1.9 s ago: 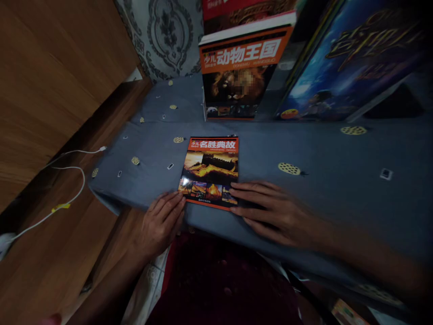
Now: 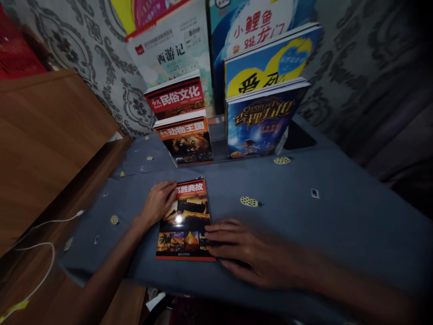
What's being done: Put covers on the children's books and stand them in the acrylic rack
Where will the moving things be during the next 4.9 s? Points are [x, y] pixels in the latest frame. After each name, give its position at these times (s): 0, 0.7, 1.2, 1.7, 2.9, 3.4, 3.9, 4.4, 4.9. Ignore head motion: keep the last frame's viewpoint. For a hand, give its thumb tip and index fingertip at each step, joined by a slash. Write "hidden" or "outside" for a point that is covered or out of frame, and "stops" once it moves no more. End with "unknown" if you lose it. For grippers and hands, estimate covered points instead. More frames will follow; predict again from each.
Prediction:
red-orange children's book with Great Wall cover (名胜典故): [185, 218] [185, 218] [171, 217] [167, 211] [174, 223] [177, 186] [176, 202] [179, 172] [184, 132]
left hand: [177, 189]/[179, 185] [204, 203]/[211, 196] [201, 234]/[201, 231] [182, 221]/[182, 223] [164, 201]/[163, 199] [139, 180]/[147, 170] [151, 188]/[157, 191] [152, 166]/[154, 167] [156, 127]/[158, 115]
right hand: [221, 261]/[205, 257] [224, 248]/[208, 246] [225, 217]/[216, 221] [226, 217]/[220, 224] [200, 232]/[191, 213] [201, 185]/[189, 170] [211, 211]/[188, 203] [205, 172]/[193, 174] [207, 128]/[202, 129]

